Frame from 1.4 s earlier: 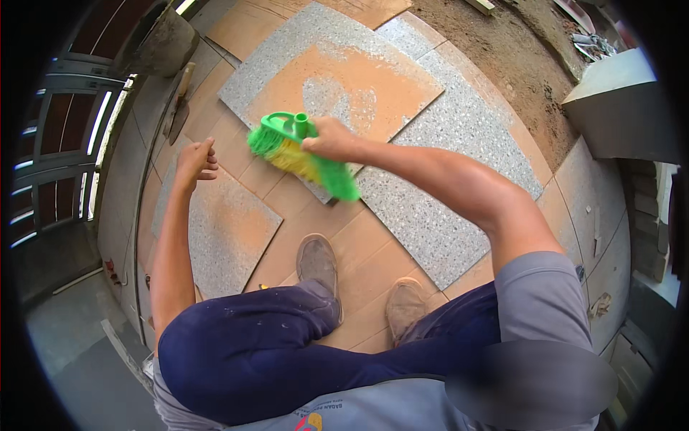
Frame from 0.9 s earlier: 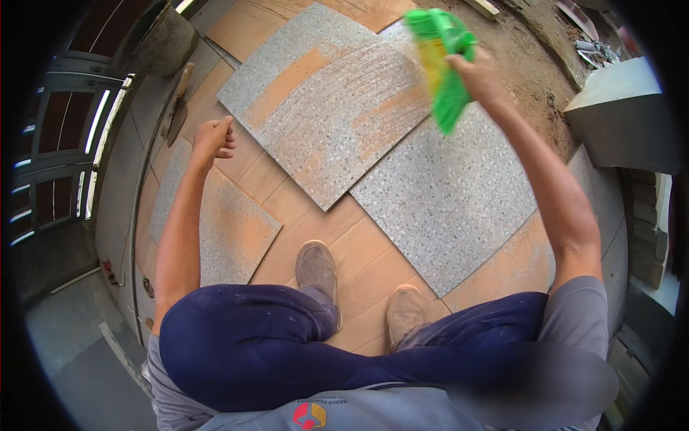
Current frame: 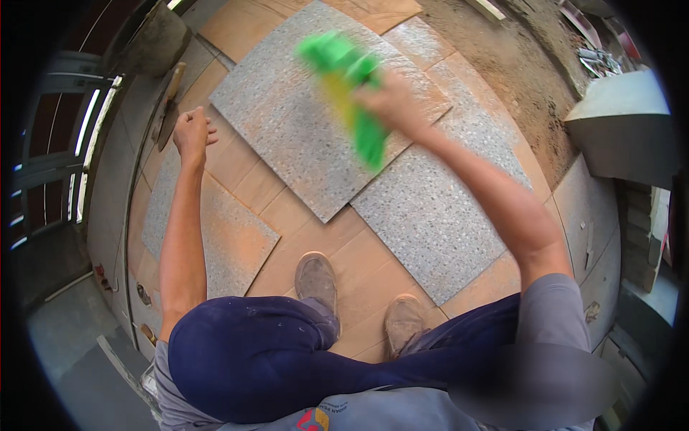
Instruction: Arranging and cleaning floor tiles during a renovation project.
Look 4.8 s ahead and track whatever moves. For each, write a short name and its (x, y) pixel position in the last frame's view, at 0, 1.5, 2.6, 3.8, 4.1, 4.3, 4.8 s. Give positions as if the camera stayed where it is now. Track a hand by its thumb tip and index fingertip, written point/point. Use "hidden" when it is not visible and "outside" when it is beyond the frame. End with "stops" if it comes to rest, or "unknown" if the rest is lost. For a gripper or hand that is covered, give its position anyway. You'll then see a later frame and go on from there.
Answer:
green and yellow broom head: (347, 93) (388, 59) (278, 168) (280, 65) (432, 42) (329, 112) (397, 147)
left hand: (200, 108)/(203, 115) (169, 100)/(172, 102) (180, 74)/(183, 75) (183, 89)/(188, 88) (185, 95)/(190, 93) (197, 82)/(200, 81) (196, 85)/(199, 83)
right hand: (362, 94)/(364, 87) (393, 50)/(394, 57) (305, 158)/(303, 142) (288, 50)/(295, 44) (419, 30)/(419, 36) (361, 108)/(361, 101) (443, 155)/(437, 137)

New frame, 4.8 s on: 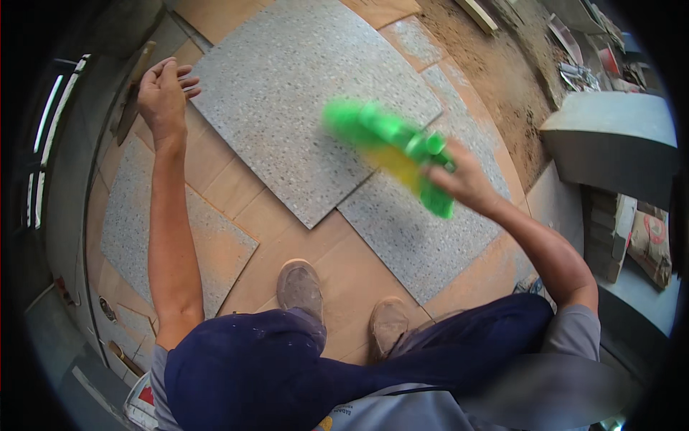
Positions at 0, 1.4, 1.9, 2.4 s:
green and yellow broom head: (392, 149) (486, 76) (531, 125) (475, 95)
left hand: (171, 63)/(174, 62) (157, 83)/(163, 79) (189, 92)/(192, 91) (166, 117)/(168, 116)
right hand: (440, 161)/(434, 142) (497, 89)/(492, 79) (532, 128)/(531, 122) (476, 109)/(474, 101)

